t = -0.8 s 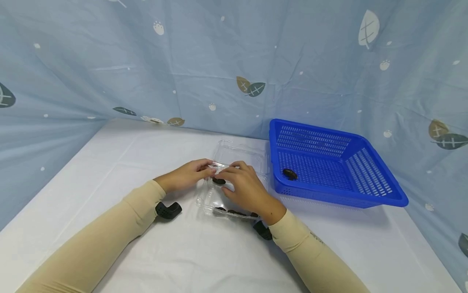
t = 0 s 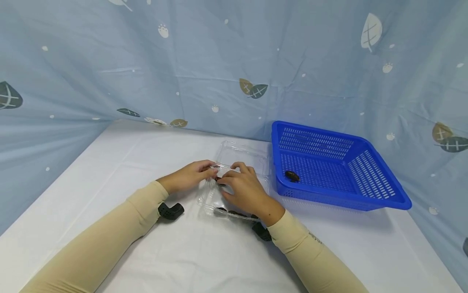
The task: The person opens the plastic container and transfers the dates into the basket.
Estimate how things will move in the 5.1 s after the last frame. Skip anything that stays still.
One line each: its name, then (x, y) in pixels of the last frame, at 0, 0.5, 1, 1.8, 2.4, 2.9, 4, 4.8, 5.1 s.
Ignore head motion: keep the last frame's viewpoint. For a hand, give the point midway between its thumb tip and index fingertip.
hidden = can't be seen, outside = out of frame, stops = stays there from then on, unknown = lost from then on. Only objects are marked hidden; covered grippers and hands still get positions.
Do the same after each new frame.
dark brown date: (219, 180) (219, 183) (222, 187) (227, 184) (238, 169) (295, 149) (301, 172) (308, 180) (311, 183)
right hand: (218, 189) (219, 188) (219, 189) (221, 187) (233, 170) (291, 152) (296, 176) (267, 163) (238, 180)

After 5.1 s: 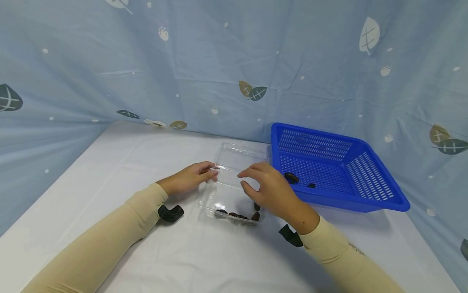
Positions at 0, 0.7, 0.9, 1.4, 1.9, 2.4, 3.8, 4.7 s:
dark brown date: (222, 212) (222, 212) (222, 212) (220, 211) (227, 199) (261, 170) (291, 178) hidden
right hand: (239, 182) (220, 205) (220, 208) (219, 215) (226, 203) (260, 173) (287, 177) (285, 188)

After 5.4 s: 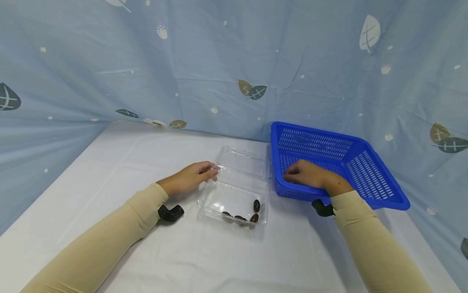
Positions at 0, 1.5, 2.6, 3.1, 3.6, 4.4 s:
dark brown date: (227, 214) (227, 214) (226, 214) (227, 214) (230, 209) (297, 153)
right hand: (283, 180) (223, 200) (224, 214) (227, 219) (229, 211) (296, 154)

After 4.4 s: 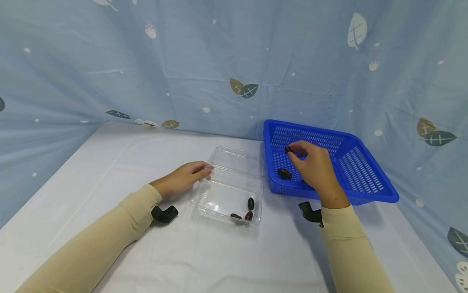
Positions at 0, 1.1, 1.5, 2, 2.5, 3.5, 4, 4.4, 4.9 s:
dark brown date: (236, 216) (236, 216) (236, 216) (236, 216) (236, 216) (235, 217) (233, 196) (276, 151) (285, 168)
right hand: (288, 151) (283, 177) (281, 170) (259, 165) (231, 207) (233, 223) (232, 199) (274, 154) (285, 170)

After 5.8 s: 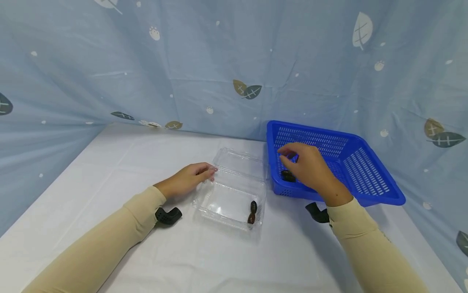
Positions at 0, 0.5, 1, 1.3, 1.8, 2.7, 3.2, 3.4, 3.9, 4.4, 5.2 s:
dark brown date: (252, 219) (252, 219) (252, 220) (252, 220) (252, 221) (253, 220) (253, 218) (252, 218) (245, 211) (253, 175) (293, 166)
right hand: (278, 159) (238, 208) (241, 223) (246, 227) (246, 222) (248, 224) (248, 222) (249, 223) (244, 216) (253, 180) (294, 169)

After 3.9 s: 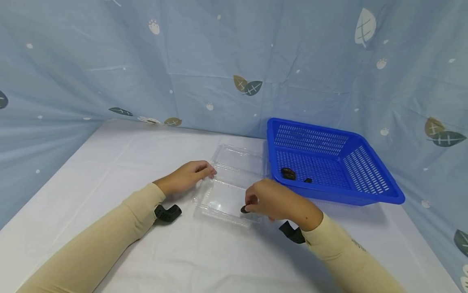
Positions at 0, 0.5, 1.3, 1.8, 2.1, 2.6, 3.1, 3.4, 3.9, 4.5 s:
dark brown date: (245, 209) (253, 173) (293, 164) (295, 177) hidden hidden hidden hidden hidden hidden
right hand: (244, 213) (253, 178) (294, 167) (293, 175) (294, 166) (272, 166) (243, 197) (245, 203) (248, 208) (248, 207)

